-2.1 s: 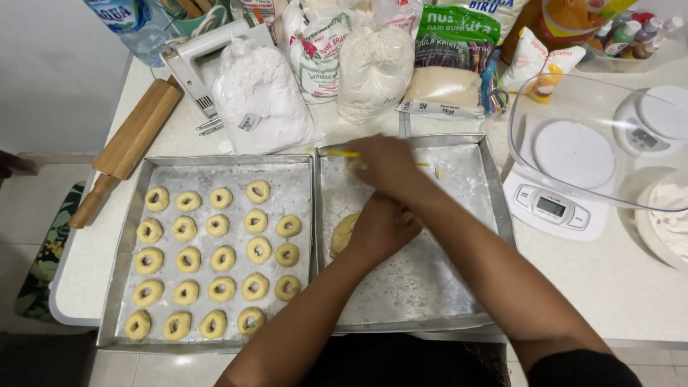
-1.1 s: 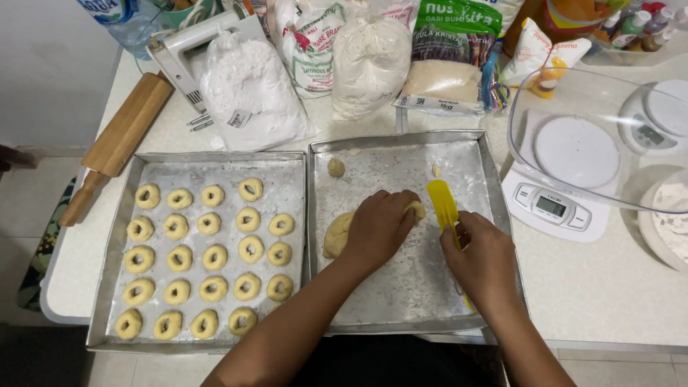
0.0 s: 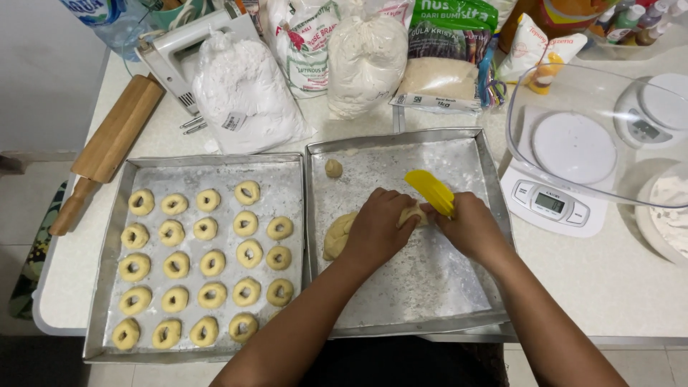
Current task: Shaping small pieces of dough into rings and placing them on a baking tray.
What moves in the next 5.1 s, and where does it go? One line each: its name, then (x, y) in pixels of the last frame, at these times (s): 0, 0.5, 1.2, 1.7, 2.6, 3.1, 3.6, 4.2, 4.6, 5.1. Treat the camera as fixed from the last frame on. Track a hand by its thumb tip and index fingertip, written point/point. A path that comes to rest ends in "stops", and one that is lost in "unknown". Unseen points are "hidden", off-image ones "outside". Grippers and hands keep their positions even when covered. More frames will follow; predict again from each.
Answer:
yellow plastic spatula: (439, 199) (449, 204) (433, 226) (437, 224) (413, 206) (406, 192) (415, 176) (413, 182) (425, 171) (469, 149)
large lump of dough: (369, 229) (368, 230) (366, 230) (366, 232) (363, 231) (365, 230) (367, 229) (381, 223) stops
small round dough ball: (333, 169) (333, 169) (333, 169) (333, 169) (333, 169) (333, 169) (333, 169) (333, 169) (343, 171) (357, 173)
left hand: (414, 219)/(413, 205) (414, 219)/(415, 210) (414, 211)/(411, 210) (417, 227)/(410, 202) (415, 217)/(406, 217) (418, 212)/(408, 212) (413, 224)/(411, 210) (379, 204)/(365, 179) (346, 192)/(344, 161) (361, 177)/(360, 172)
right hand: (430, 214)/(431, 210) (437, 224)/(434, 190) (439, 247)/(437, 245) (444, 247)/(439, 241) (426, 226)/(426, 234) (419, 216)/(420, 222) (427, 184)/(425, 195) (416, 205)/(410, 188) (424, 188)/(428, 166) (463, 170)/(474, 145)

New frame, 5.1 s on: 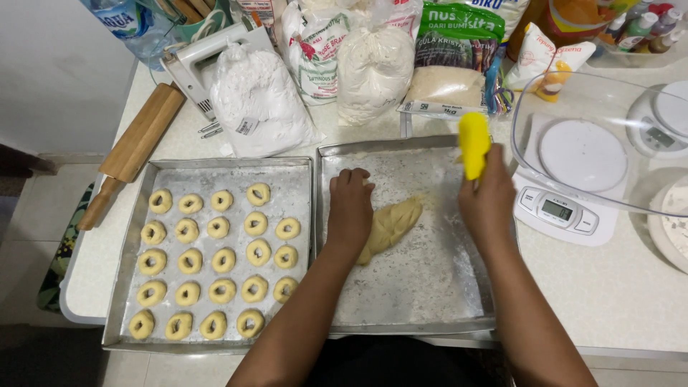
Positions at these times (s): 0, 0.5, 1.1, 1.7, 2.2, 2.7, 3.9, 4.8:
yellow plastic spatula: (474, 156) (468, 163) (454, 170) (430, 217) (414, 205) (441, 178) (470, 162) (499, 163)
large lump of dough: (388, 228) (388, 228) (377, 227) (374, 230) (371, 231) (372, 227) (387, 228) (387, 228)
small round dough ball: (364, 178) (378, 181) hidden hidden hidden hidden (377, 183) (372, 176)
small irregular dough piece: hidden (446, 174) (452, 178) (458, 182) (458, 182) hidden (449, 173) (466, 167)
left hand: (368, 182)/(368, 177) (386, 181)/(389, 172) (417, 218)/(403, 206) (418, 221)/(408, 212) (418, 220)/(405, 211) (416, 220)/(405, 210) (374, 181)/(389, 173) (376, 178)/(371, 170)
right hand: (469, 176)/(479, 152) (454, 163)/(440, 164) (455, 189)/(456, 180) (445, 243)/(444, 232) (437, 238)/(431, 224) (449, 198)/(446, 194) (453, 177)/(462, 176) (473, 170)/(477, 163)

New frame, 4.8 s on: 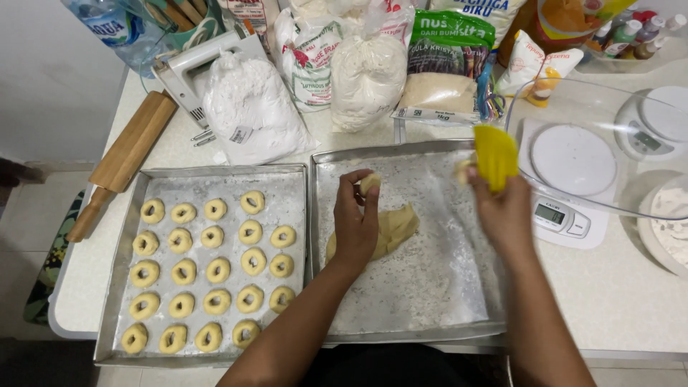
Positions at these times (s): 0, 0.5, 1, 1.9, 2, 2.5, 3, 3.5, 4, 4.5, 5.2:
yellow plastic spatula: (496, 167) (587, 131) (447, 206) (437, 210) (436, 210) (580, 135) (434, 189) (458, 193) (453, 207) (466, 191) (439, 207)
small round dough ball: (370, 182) (373, 184) (352, 166) (344, 173) (344, 173) (344, 176) stops
small irregular dough piece: (463, 171) (517, 165) (579, 158) (579, 158) (579, 158) (575, 156) (409, 190) (396, 195) (396, 193) (402, 195) (405, 198)
left hand: (374, 184)/(369, 175) (371, 188)/(373, 177) (357, 180)/(350, 163) (372, 196)/(350, 176) (373, 196)/(350, 175) (374, 193)/(355, 169) (410, 204)/(403, 178) (396, 192)/(389, 197) (391, 187)/(389, 191) (405, 196)/(399, 189) (405, 202)/(393, 195)
right hand: (470, 174)/(474, 167) (592, 150)/(601, 150) (448, 198)/(446, 179) (451, 212)/(440, 191) (451, 212)/(441, 191) (560, 170)/(597, 160) (415, 194)/(414, 189) (397, 203)/(402, 193) (399, 200)/(405, 185) (411, 201)/(415, 193) (408, 203)/(405, 188)

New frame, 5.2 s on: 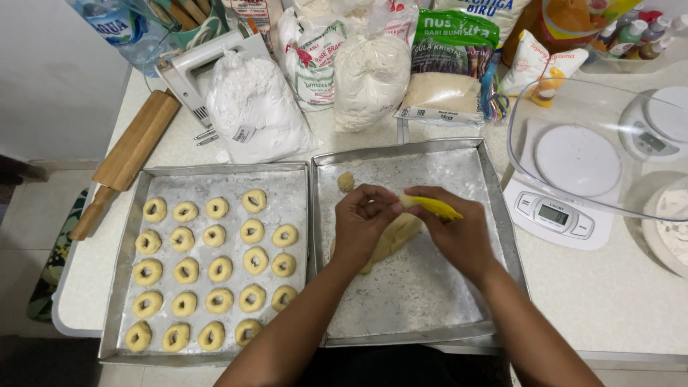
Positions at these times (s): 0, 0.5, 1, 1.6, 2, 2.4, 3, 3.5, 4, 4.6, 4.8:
yellow plastic spatula: (440, 209) (597, 124) (408, 207) (425, 193) (424, 193) (447, 174) (431, 223) (413, 207) (435, 177) (454, 186) (617, 114)
large lump of dough: (387, 236) (387, 236) (372, 238) stops
small irregular dough piece: (406, 200) (586, 156) stops
left hand: (406, 203)/(394, 197) (399, 203)/(404, 196) (413, 228)/(411, 219) (418, 229)/(417, 212) (415, 226)/(420, 215) (412, 227)/(419, 214) (416, 226)/(412, 217) (419, 223)/(412, 217) (419, 225)/(410, 220) stops
right hand: (409, 205)/(406, 189) (585, 160)/(597, 155) (413, 213)/(419, 192) (424, 202)/(432, 185) (424, 201)/(431, 184) (446, 184)/(449, 178) (442, 242)/(443, 244) (429, 226)/(426, 226) (440, 190)/(441, 179) (478, 193)/(463, 180) (595, 147)/(604, 136)

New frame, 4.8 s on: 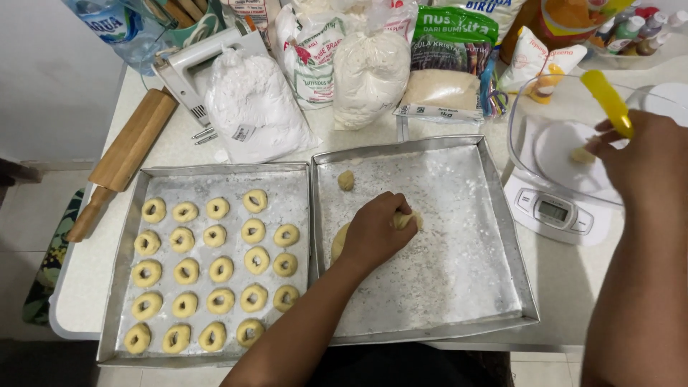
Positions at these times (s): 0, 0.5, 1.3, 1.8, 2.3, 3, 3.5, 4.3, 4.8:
yellow plastic spatula: (614, 111) (592, 122) (445, 178) (449, 177) (449, 195) (589, 109) (430, 201) (430, 198) (436, 193)
large lump of dough: (373, 234) (373, 233) (389, 234) (389, 234) (389, 234) (389, 234) (389, 234) (389, 234) (378, 231)
small irregular dough piece: (582, 156) (584, 155) (406, 191) (412, 189) (412, 192) (520, 167) (594, 150) stops
left hand: (414, 222)/(406, 221) (415, 221)/(409, 214) (405, 192)/(405, 181) (414, 200)/(408, 179) (410, 201)/(402, 193) (409, 199)/(409, 185) (408, 195)/(411, 190) (408, 194)/(410, 191) (425, 220)/(422, 207)
right hand: (592, 144)/(601, 132) (583, 157)/(602, 153) (412, 202)/(415, 183) (417, 186)/(416, 181) (413, 195)/(411, 188) (577, 122)/(585, 115) (427, 196)/(430, 179) (431, 195)/(430, 179) (436, 189)/(435, 177)

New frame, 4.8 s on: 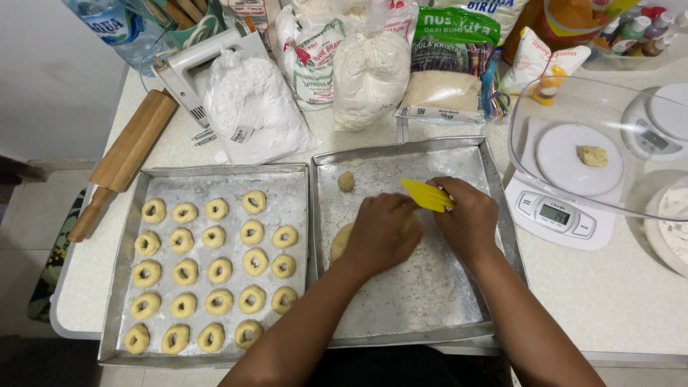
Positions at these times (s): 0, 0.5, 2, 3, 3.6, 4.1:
yellow plastic spatula: (432, 198) (440, 191) (435, 176) (609, 114) (486, 136) (440, 169)
small irregular dough piece: (591, 156) (591, 156) (591, 156) (585, 156) (446, 155) (400, 191)
left hand: (421, 225)/(419, 212) (416, 226)/(412, 217) (411, 229)/(406, 220) (423, 230)/(410, 209) (405, 202)/(395, 174) (396, 197)/(393, 188)
right hand: (432, 194)/(432, 181) (438, 190)/(438, 176) (436, 198)/(437, 181) (581, 156)/(605, 146) (446, 172)/(450, 149) (400, 200)/(407, 189)

